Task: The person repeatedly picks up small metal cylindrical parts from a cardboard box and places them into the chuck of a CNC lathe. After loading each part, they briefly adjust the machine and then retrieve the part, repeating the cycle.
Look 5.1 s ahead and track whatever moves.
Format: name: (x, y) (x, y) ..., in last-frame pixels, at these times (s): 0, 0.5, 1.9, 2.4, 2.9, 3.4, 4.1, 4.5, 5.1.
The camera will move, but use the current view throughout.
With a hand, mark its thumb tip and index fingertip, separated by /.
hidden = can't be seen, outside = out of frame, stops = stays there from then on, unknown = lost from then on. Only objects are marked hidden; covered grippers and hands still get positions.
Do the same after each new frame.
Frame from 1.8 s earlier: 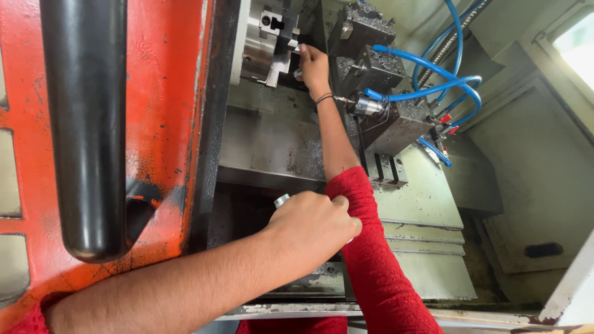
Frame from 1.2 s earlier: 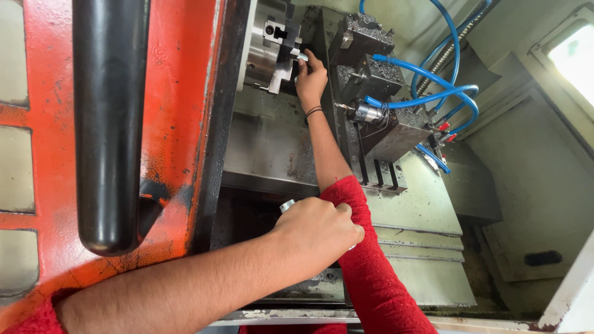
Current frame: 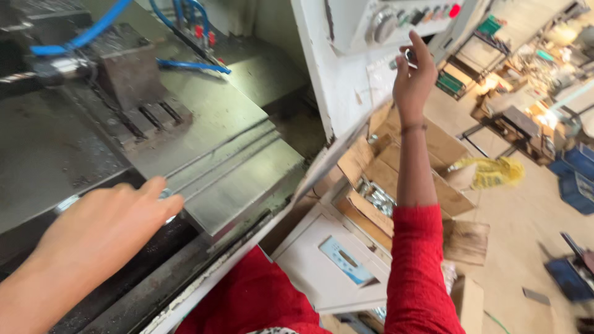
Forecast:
bunch of small silver metal cylinders: (163, 197) (190, 206) (132, 207) (146, 219) (144, 220) (145, 220) (140, 221) (105, 183) (99, 191)
small silver metal cylinder: (409, 58) (405, 97) hidden hidden hidden hidden hidden hidden hidden
small silver metal cylinder: hidden hidden (222, 212) (236, 189) (221, 204) (219, 204) (214, 201) (140, 144) (13, 84)
left hand: (140, 222)/(153, 211) (161, 221)/(177, 213) (204, 219)/(209, 203) (203, 230)/(203, 224) (201, 229)/(201, 218) (198, 233)/(199, 225) (190, 234)/(194, 220) (171, 191)/(173, 186) (158, 191)/(157, 189)
right hand: (401, 56)/(412, 29) (403, 90)/(403, 76) (226, 212)/(216, 212) (246, 186)/(230, 191) (230, 196)/(215, 204) (228, 198)/(214, 206) (221, 193)/(211, 193) (151, 140)/(140, 136) (18, 81)/(20, 75)

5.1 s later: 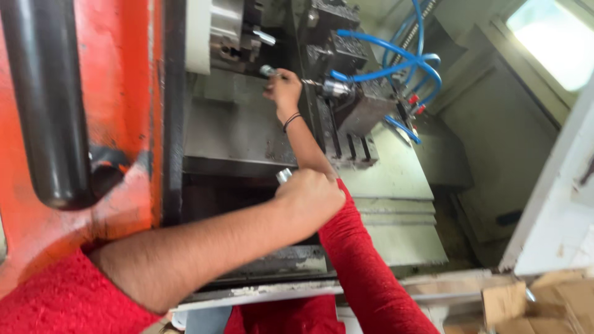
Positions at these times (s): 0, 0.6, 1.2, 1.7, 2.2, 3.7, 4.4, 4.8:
bunch of small silver metal cylinders: (284, 176) (283, 174) (281, 183) (281, 186) (279, 187) (325, 217) (359, 230) (356, 272)
small silver metal cylinder: (265, 37) (266, 48) (262, 56) (259, 58) (259, 61) (566, 290) hidden hidden
small silver metal cylinder: (268, 71) (267, 27) (258, 28) (257, 30) (256, 30) hidden hidden hidden
left hand: (318, 204)/(317, 201) (304, 205)/(311, 199) (302, 218)/(310, 207) (303, 217)/(309, 209) (302, 219)/(308, 211) (336, 253)/(349, 254) (360, 250)/(367, 229) (349, 273)/(362, 269)
right hand: (272, 71)/(275, 68) (277, 34)/(275, 27) (269, 28)/(260, 37) (261, 38)/(263, 26) (260, 38)/(264, 25) (574, 280)/(575, 272) (373, 279)/(361, 254) (346, 241)/(312, 220)

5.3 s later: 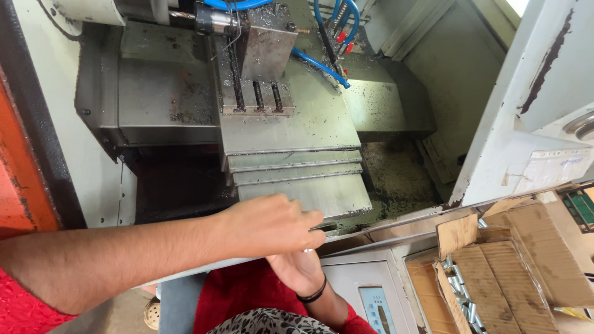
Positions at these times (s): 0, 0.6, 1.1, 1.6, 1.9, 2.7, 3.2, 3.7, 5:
bunch of small silver metal cylinders: (307, 249) (302, 251) (299, 252) (294, 249) (294, 246) (283, 233) hidden hidden hidden
small silver metal cylinder: hidden (315, 218) (312, 208) (320, 218) (318, 217) (295, 167) (200, 53) outside hidden
left hand: (298, 242)/(299, 236) (292, 243)/(289, 236) (288, 241)/(288, 236) (283, 237)/(290, 231) (281, 237)/(288, 228) (271, 228)/(274, 222) (249, 173)/(253, 169) (240, 186)/(246, 181) (234, 194)/(242, 182)
right hand: (296, 224)/(277, 212) (325, 213)/(313, 209) (316, 217)/(307, 200) (331, 216)/(316, 210) (330, 214)/(308, 203) (301, 173)/(296, 159) (200, 56)/(201, 47) outside outside

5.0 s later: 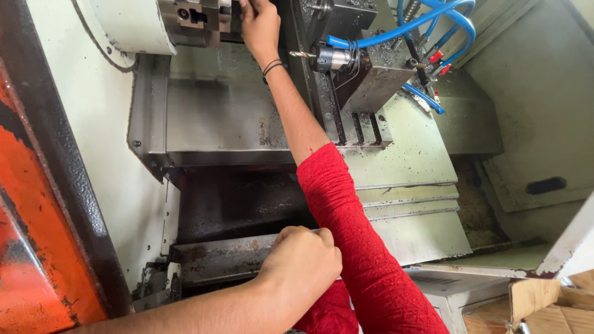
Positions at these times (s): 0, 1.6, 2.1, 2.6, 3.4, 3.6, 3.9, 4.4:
bunch of small silver metal cylinders: hidden (334, 283) (348, 292) (358, 307) (374, 332) outside outside outside
left hand: (296, 275)/(306, 259) (309, 273)/(324, 275) (327, 286)/(346, 283) (370, 294)/(372, 290) (353, 331)/(372, 319) outside/(368, 321) outside/(368, 327) (361, 330)/(366, 323)
right hand: outside/(243, 4) outside outside (504, 294)/(497, 277) (367, 290)/(351, 300) (362, 289)/(344, 300) (353, 286)/(335, 286) (354, 282)/(344, 280)

